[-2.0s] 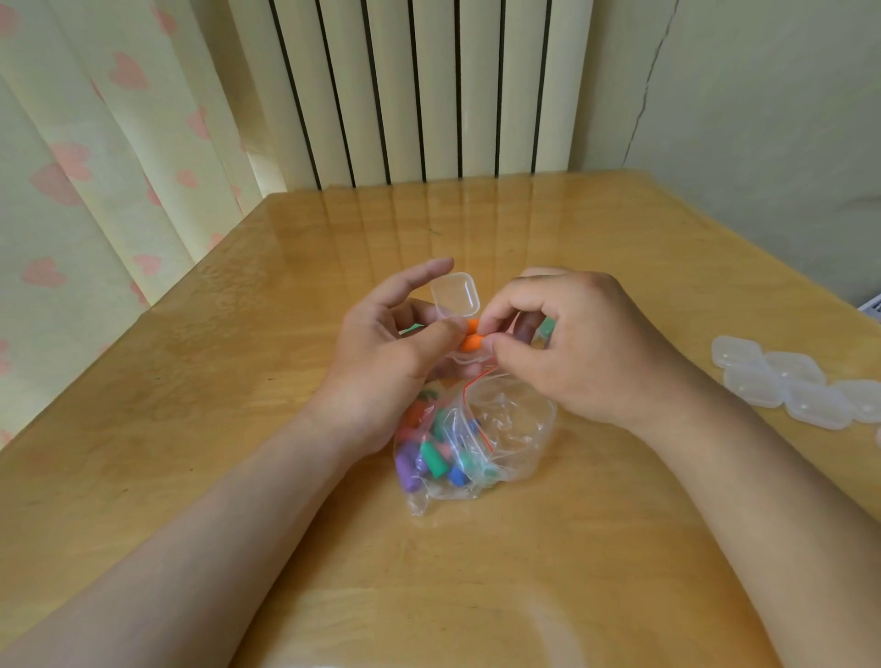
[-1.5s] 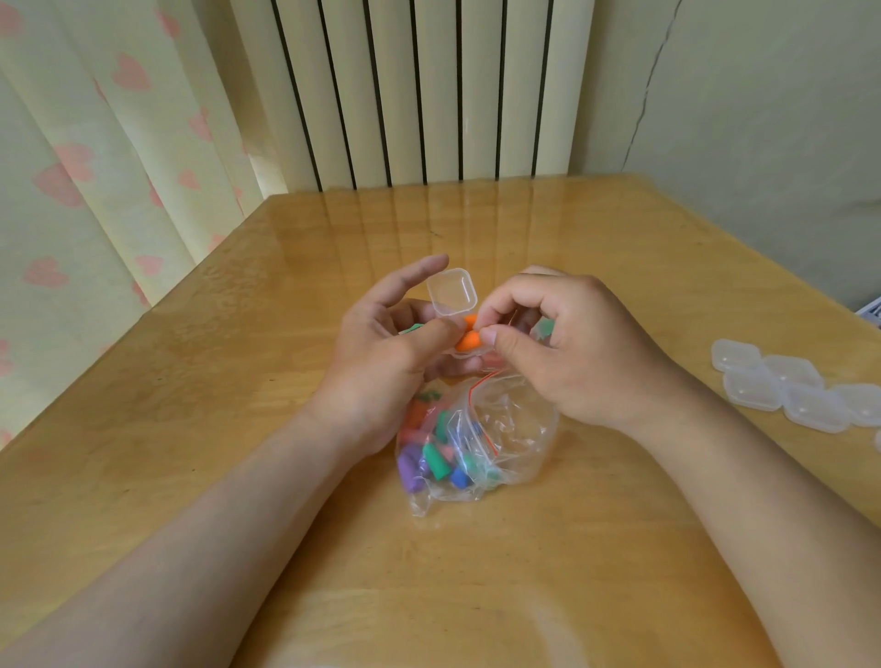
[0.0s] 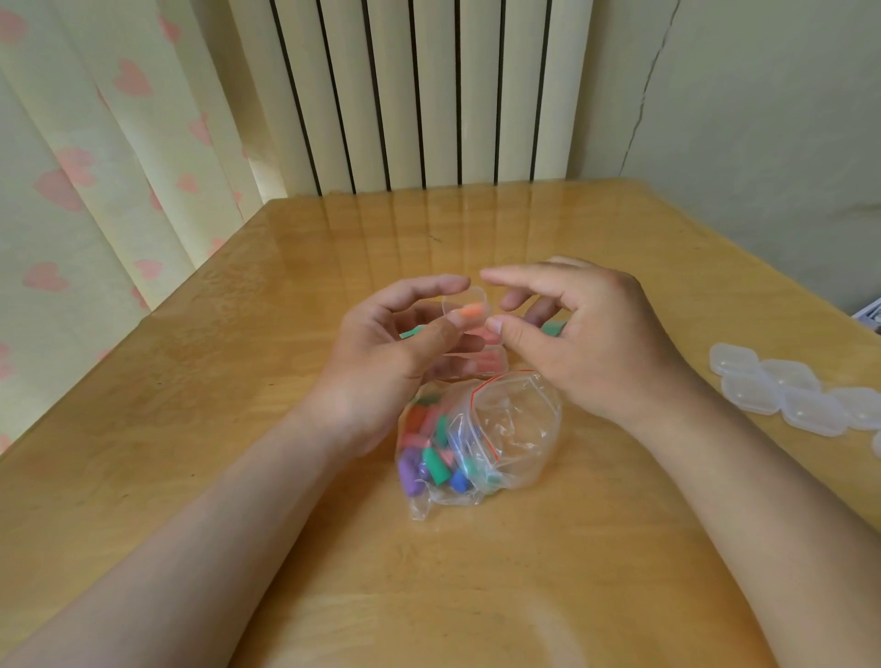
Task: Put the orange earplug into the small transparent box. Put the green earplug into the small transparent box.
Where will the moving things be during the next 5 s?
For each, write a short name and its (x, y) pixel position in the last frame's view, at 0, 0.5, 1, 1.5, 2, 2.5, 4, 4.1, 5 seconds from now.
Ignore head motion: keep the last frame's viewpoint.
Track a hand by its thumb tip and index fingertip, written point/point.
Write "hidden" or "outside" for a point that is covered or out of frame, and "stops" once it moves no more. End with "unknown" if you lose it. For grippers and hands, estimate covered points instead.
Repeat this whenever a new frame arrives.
small transparent box: (469, 317) (482, 322) (488, 334) (526, 354) (523, 362) (519, 363) hidden hidden (522, 351)
orange earplug: (471, 313) (482, 322) (486, 334) (525, 355) (525, 364) (518, 366) hidden hidden (525, 356)
small transparent box: hidden hidden hidden outside outside outside (640, 318) (571, 300) (479, 303)
left hand: (470, 323)/(470, 289) (476, 327)/(475, 310) (477, 345)/(481, 323) (456, 351)/(481, 329) (460, 360)/(485, 344) (481, 333)/(496, 336) (573, 334)/(579, 327) (533, 319)/(532, 299) (488, 314)/(491, 290)
right hand: (489, 322)/(477, 271) (490, 332)/(480, 318) (485, 333)/(485, 331) (523, 347)/(531, 350) (547, 353)/(535, 362) (550, 339)/(531, 352) (630, 335)/(620, 297) (570, 312)/(557, 286) (490, 305)/(480, 286)

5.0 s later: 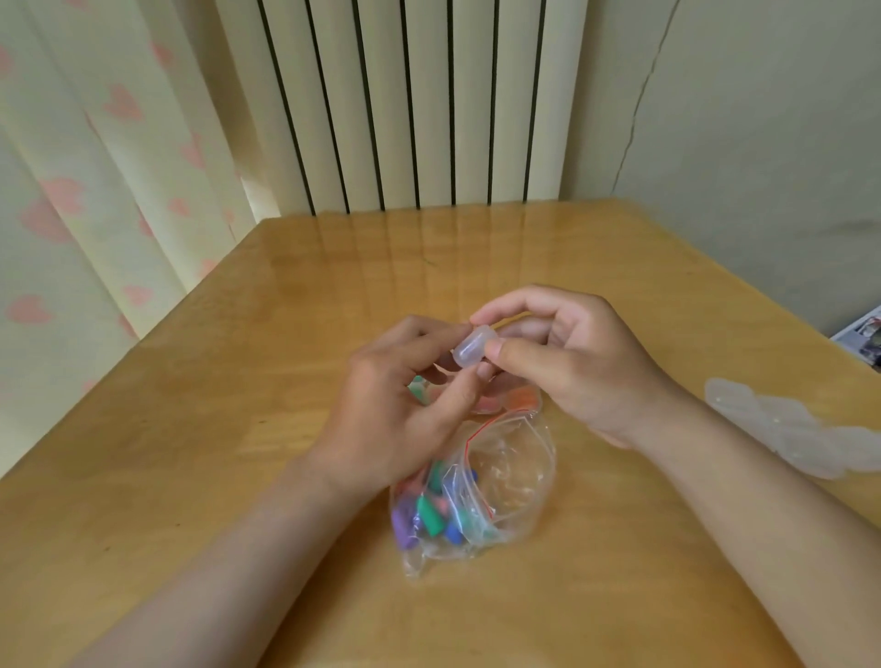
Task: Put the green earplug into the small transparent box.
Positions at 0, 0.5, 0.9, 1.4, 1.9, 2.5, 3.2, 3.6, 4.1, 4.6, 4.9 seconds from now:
small transparent box: (474, 346) (479, 347) (470, 346) (471, 341) (454, 358) (460, 401) (463, 406) (467, 420) (480, 408) (475, 404) (457, 401)
green earplug: (475, 526) (475, 526) (475, 526) (475, 526) (475, 526) (475, 526) (484, 526) (510, 404) (477, 409) (483, 396) (465, 392)
left hand: (483, 358)/(486, 332) (482, 373)/(471, 330) (464, 367)/(458, 332) (464, 355)/(456, 323) (415, 328)/(415, 299) (439, 363)/(459, 336) (445, 367)/(467, 336) (456, 381)/(476, 344) (464, 368)/(477, 368) (481, 402)/(480, 379) (468, 399)/(463, 374)
right hand: (484, 348)/(474, 329) (486, 373)/(471, 319) (476, 374)/(460, 320) (483, 371)/(460, 318) (475, 383)/(467, 346) (498, 499)/(481, 514) (498, 514)/(514, 519) (524, 406)/(527, 405) (492, 408)/(487, 410) (506, 402)/(517, 402) (518, 478)/(506, 496)

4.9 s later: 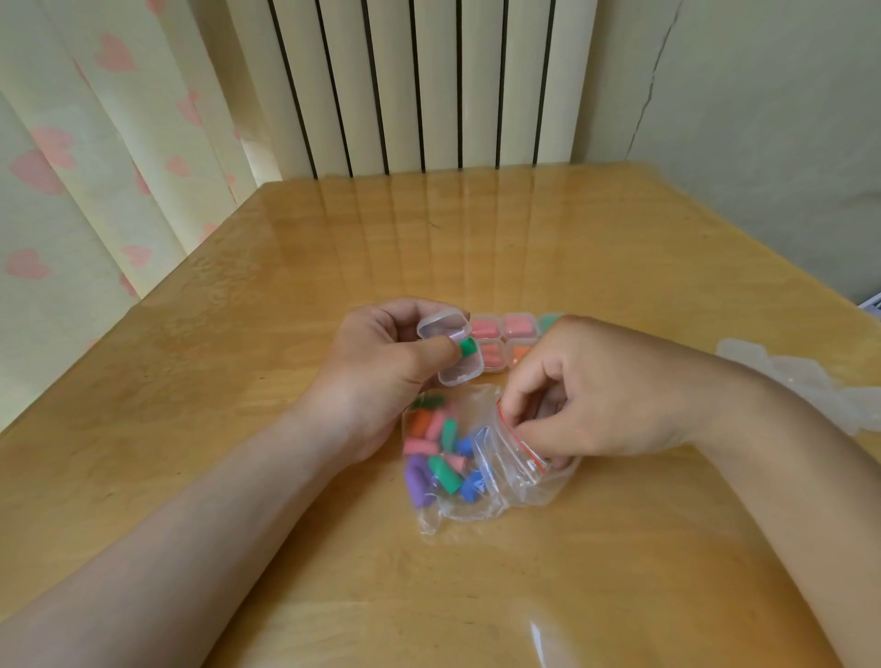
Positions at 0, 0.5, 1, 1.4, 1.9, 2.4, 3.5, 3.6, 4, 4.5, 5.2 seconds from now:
small transparent box: (458, 355) (466, 367) (463, 363) (464, 364) (467, 366) (466, 365) (454, 335) (456, 333) (451, 335) (466, 337) (463, 334)
green earplug: (467, 347) (474, 356) (473, 353) (473, 354) (477, 355) (473, 352) (460, 327) (460, 325) (455, 321) (465, 321) (470, 321)
green earplug: (449, 434) (449, 434) (449, 434) (449, 434) (449, 434) (449, 434) hidden hidden (458, 405) (500, 345) (466, 340)
blue earplug: (467, 445) (467, 445) (476, 433) (493, 430) (506, 368) (514, 475) (490, 457) stops
left hand: (471, 354)/(465, 329) (470, 372)/(473, 342) (468, 366)/(472, 342) (465, 368)/(472, 342) (471, 364)/(474, 342) (469, 358)/(472, 339) (454, 335)/(447, 311) (454, 332)/(447, 310) (448, 330)/(443, 301) (463, 324)/(447, 303) (466, 324)/(457, 309)
right hand: (520, 431)/(507, 447) (491, 431)/(476, 440) (502, 421)/(498, 427) (502, 426)/(499, 417) (526, 368)/(508, 362) (527, 445)/(517, 455) (468, 418)/(486, 434) (464, 422)/(486, 432) (470, 410)/(483, 411) (514, 348)/(497, 345) (478, 338)/(470, 326)

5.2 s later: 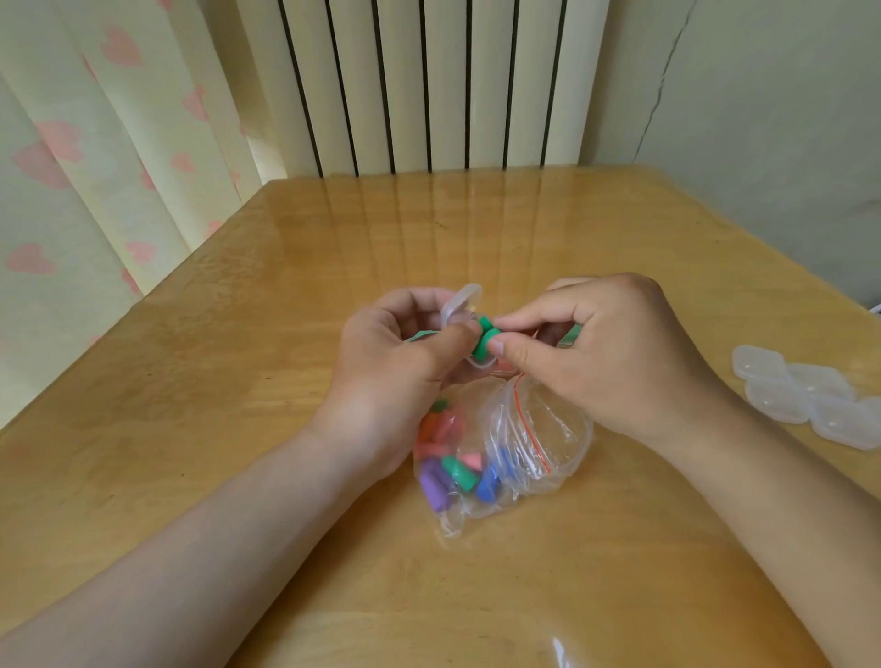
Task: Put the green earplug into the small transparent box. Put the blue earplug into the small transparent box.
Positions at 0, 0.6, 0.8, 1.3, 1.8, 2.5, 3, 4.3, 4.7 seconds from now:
small transparent box: (476, 337) (503, 328) (505, 322) (499, 312) (499, 312) (493, 311) (532, 322) (578, 358) (576, 358)
green earplug: (485, 324) (508, 321) (508, 317) (503, 309) (500, 309) (496, 309) (533, 318) (580, 354) (585, 353)
green earplug: (486, 344) (498, 335) (503, 331) (495, 323) (501, 323) (498, 316) (530, 326) (579, 363) (584, 362)
left hand: (480, 326)/(470, 311) (507, 340)/(495, 305) (513, 360)/(496, 297) (476, 297)/(502, 301) (491, 314)/(495, 299) (484, 321)/(482, 303) (504, 349)/(493, 309) (493, 356)/(510, 363) (513, 347)/(521, 347)
right hand: (493, 341)/(484, 329) (508, 347)/(504, 327) (509, 336)/(506, 320) (509, 331)/(497, 285) (516, 316)/(498, 305) (523, 301)/(510, 279) (540, 336)/(540, 305) (573, 359)/(571, 338) (590, 348)/(580, 345)

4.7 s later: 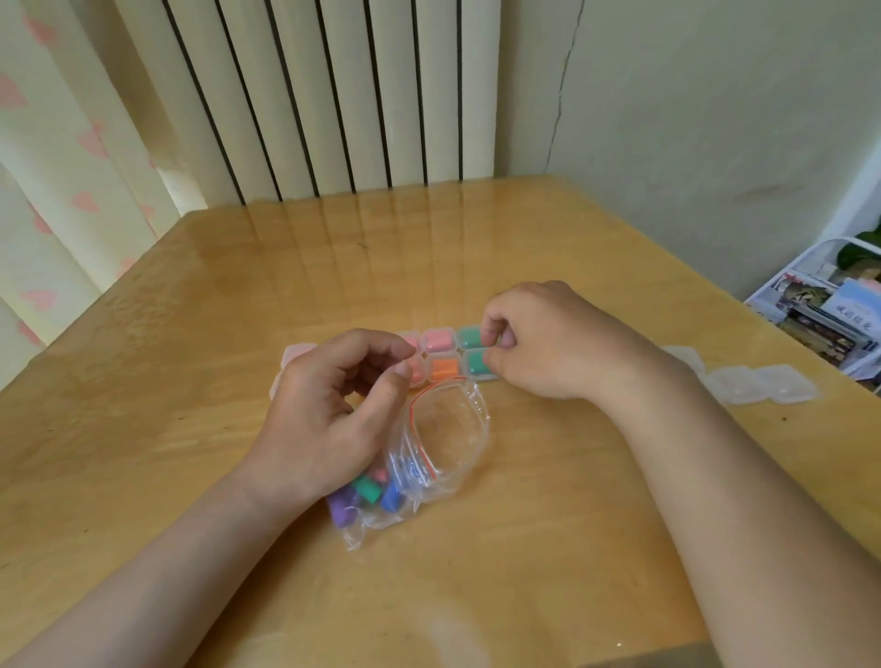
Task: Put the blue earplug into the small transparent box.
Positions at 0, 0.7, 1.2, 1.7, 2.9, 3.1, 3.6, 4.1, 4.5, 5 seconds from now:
small transparent box: hidden hidden (434, 336) (386, 334) (377, 340) (376, 346) (374, 365) (374, 358) (382, 375) (385, 386)
blue earplug: (409, 471) (409, 471) (409, 471) (409, 471) (409, 471) (409, 471) (409, 471) (409, 471) (420, 478) (432, 382)
left hand: (408, 361)/(417, 359) (409, 366)/(421, 354) (409, 357)/(409, 343) (389, 350)/(388, 326) (395, 359)/(396, 329) (406, 360)/(397, 329) (347, 317)/(353, 300) (374, 344)/(374, 286) (389, 357)/(398, 299) (393, 364)/(402, 304)
right hand: (492, 351)/(484, 349) (672, 396)/(681, 381) (463, 337)/(434, 318) (410, 339)/(398, 318) (404, 343)/(390, 321) (410, 362)/(388, 329) (393, 374)/(367, 308) (456, 446)/(439, 459) (441, 467)/(439, 468) (440, 383)/(462, 377)

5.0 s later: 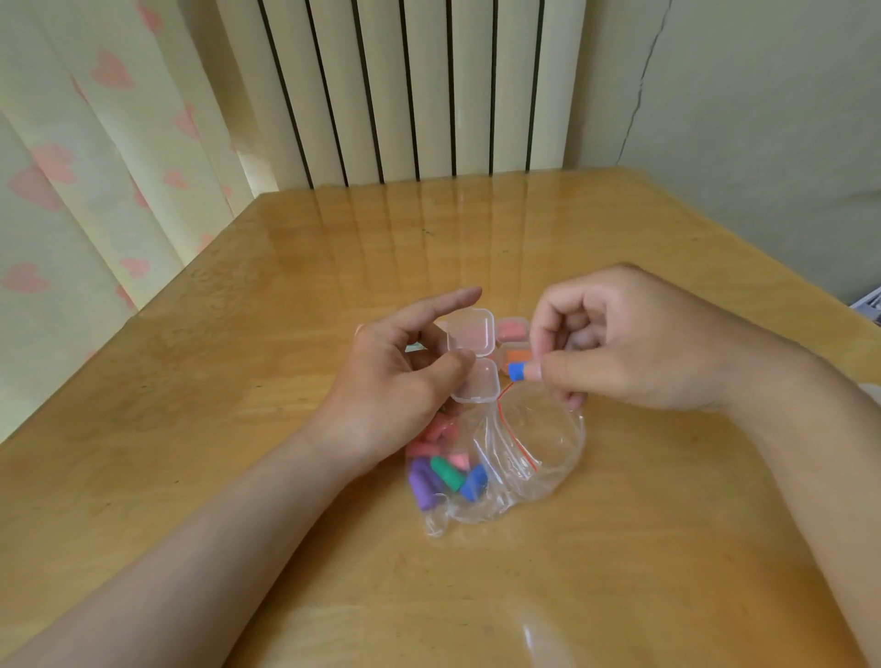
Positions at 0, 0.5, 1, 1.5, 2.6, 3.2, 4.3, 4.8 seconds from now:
small transparent box: (474, 369) (474, 356) (477, 355) (482, 364) (471, 362) (474, 357) (480, 350) (482, 328)
blue earplug: (516, 370) (474, 348) (490, 347) (485, 363) (476, 360) (476, 355) (478, 348) (481, 329)
blue earplug: (474, 482) (474, 482) (474, 482) (474, 482) (474, 482) (519, 368) (484, 365) (484, 336)
left hand: (466, 351)/(483, 289) (464, 340)/(485, 315) (475, 346)/(480, 327) (487, 369)/(481, 335) (465, 366)/(477, 340) (474, 354)/(475, 331) (465, 341)/(474, 315) (460, 322)/(485, 306)
right hand: (521, 373)/(545, 368) (481, 359)/(491, 358) (502, 357)/(501, 353) (492, 364)/(480, 361) (506, 455)/(515, 469) (531, 364)/(522, 358) (504, 330)/(498, 304) (489, 346)/(482, 286)

